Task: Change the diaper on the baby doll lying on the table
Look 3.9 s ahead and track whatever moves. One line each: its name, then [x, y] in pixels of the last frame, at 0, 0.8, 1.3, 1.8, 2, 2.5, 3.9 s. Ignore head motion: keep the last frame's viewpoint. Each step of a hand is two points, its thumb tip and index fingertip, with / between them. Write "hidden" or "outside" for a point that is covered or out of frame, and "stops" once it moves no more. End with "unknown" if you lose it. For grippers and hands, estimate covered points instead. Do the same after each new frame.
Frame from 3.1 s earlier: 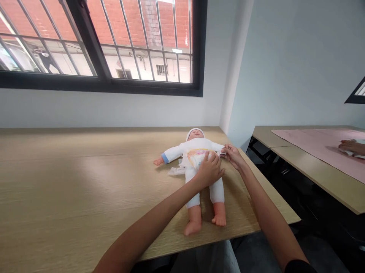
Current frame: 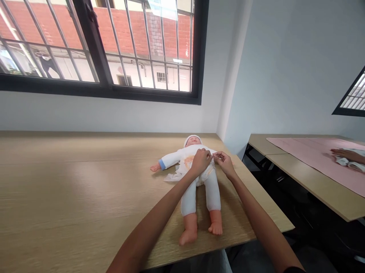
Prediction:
white diaper with yellow and pink print: [197, 167] [197, 167] [197, 167] [195, 167] [190, 167] [189, 166] [192, 169]
left hand: [211, 156]/[210, 159] [173, 173]/[174, 167] [172, 176]/[172, 172] [174, 167]/[172, 162] [178, 162]/[177, 159] [175, 176]/[173, 172] [176, 165]/[173, 165]
right hand: [214, 155]/[214, 156] [217, 153]/[217, 153] [219, 152]/[220, 154] [209, 154]/[210, 155] [181, 168]/[185, 164] [185, 160]/[184, 155] [179, 172]/[180, 165]

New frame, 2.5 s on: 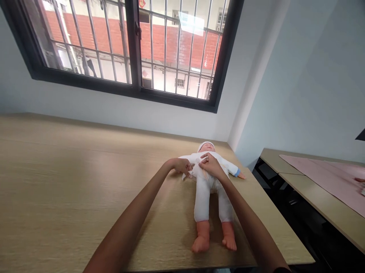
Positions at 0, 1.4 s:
left hand: [191, 179]/[188, 175] [195, 168]/[191, 168]
right hand: [201, 165]/[201, 159] [195, 176]/[195, 169]

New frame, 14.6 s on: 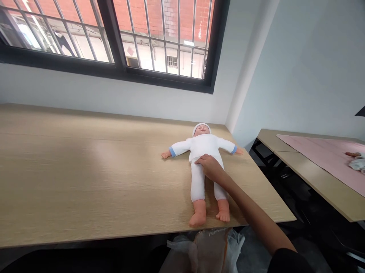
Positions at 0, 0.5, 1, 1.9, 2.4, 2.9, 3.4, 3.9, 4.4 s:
white diaper with yellow and pink print: [208, 251] [218, 251] [229, 250] [208, 218] [208, 221] [209, 225] [209, 229] [206, 223] [202, 223]
right hand: [199, 166]/[194, 167] [200, 164]/[194, 165] [207, 163]/[199, 162] [223, 201]/[221, 195] [216, 206]/[213, 206] [214, 209]/[212, 195] [214, 208]/[218, 203] [229, 201]/[234, 195] [210, 208]/[207, 197]

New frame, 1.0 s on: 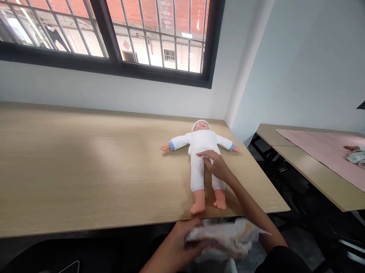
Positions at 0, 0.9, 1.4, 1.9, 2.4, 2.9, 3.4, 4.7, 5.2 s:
white diaper with yellow and pink print: [224, 238] [203, 209] [203, 212] [203, 215] [204, 219] [201, 213] [198, 214] stops
left hand: [209, 245]/[209, 238] [200, 190]/[200, 185] [206, 201]/[203, 191] [210, 203]/[203, 193] [212, 207]/[205, 194] [202, 202]/[198, 187] [200, 200]/[195, 187] [205, 205]/[195, 189] [205, 203]/[196, 188]
right hand: [203, 157]/[196, 157] [218, 193]/[216, 187] [211, 198]/[208, 197] [209, 200]/[206, 187] [209, 200]/[213, 195] [223, 193]/[228, 187] [205, 200]/[202, 189] [207, 197]/[210, 197] [208, 198]/[205, 189]

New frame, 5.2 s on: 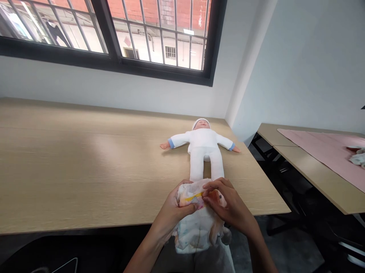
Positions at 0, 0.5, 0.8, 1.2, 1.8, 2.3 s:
right hand: [207, 199]/[203, 189] [210, 198]/[206, 198] [211, 196]/[206, 198] [210, 198]/[209, 193] [207, 203]/[200, 197] [206, 203]/[203, 204]

